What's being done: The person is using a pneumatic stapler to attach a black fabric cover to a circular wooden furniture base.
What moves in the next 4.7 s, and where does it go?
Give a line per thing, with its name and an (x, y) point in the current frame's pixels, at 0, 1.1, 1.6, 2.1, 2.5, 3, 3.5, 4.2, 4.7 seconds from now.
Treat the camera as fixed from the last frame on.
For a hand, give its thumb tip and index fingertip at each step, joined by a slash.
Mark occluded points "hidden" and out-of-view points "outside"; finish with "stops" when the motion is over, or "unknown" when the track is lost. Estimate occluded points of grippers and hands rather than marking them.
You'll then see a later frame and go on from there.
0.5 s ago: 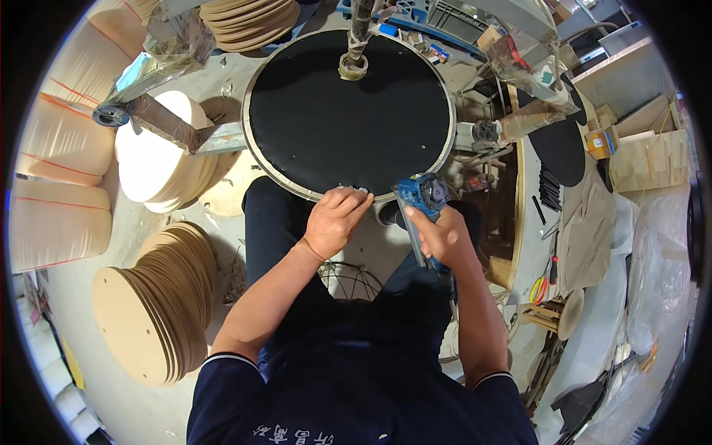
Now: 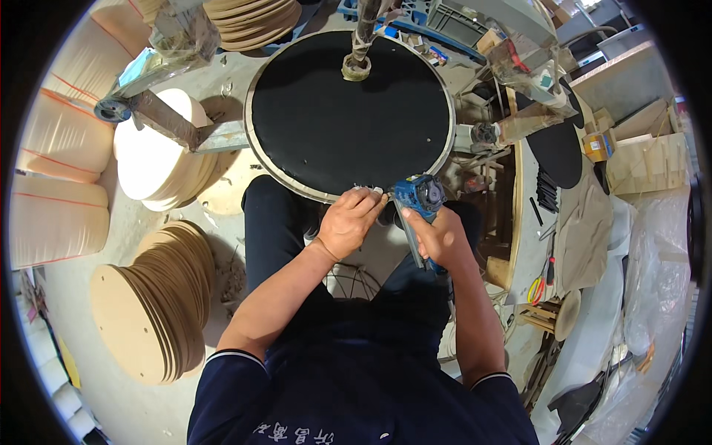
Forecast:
blue pneumatic stapler: (421, 211) (424, 213) (419, 213) (500, 238) (522, 266) (530, 260) (529, 270) stops
left hand: (374, 217)/(386, 196) (354, 215)/(366, 199) (372, 225)/(384, 216) (334, 197)/(338, 178) (334, 195)/(330, 161) (336, 210)/(335, 176) (303, 206)/(300, 185) (281, 119)/(261, 107) (287, 125)/(266, 111)
right hand: (405, 213)/(414, 227) (409, 210)/(415, 224) (404, 212)/(412, 226) (491, 227)/(489, 246) (512, 268)/(520, 263) (514, 267)/(532, 264) (479, 222)/(485, 215) (441, 106)/(449, 103) (439, 97)/(447, 103)

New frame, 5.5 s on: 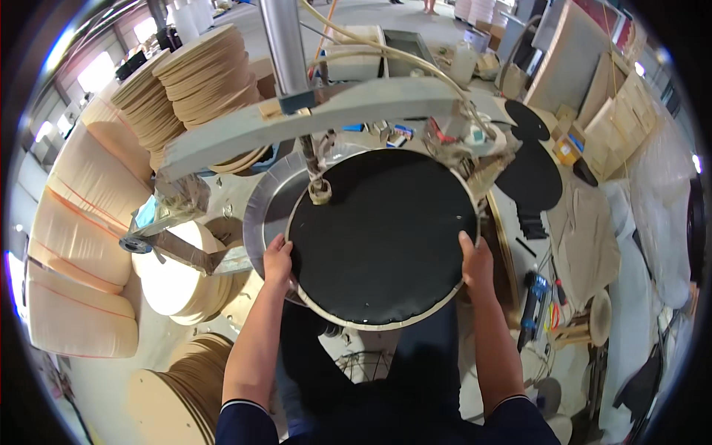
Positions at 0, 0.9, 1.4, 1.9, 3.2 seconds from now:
round seat with black fabric cover: (383, 237) (420, 295) (418, 293) (416, 302) (562, 421)
left hand: (287, 243)/(282, 234) (310, 265)/(320, 266) (318, 262)/(327, 265) (316, 262)/(325, 266) (501, 291)/(500, 285)
right hand: (459, 233)/(461, 229) (502, 313)/(491, 308) (503, 312)/(490, 311) (505, 330)/(489, 326) outside

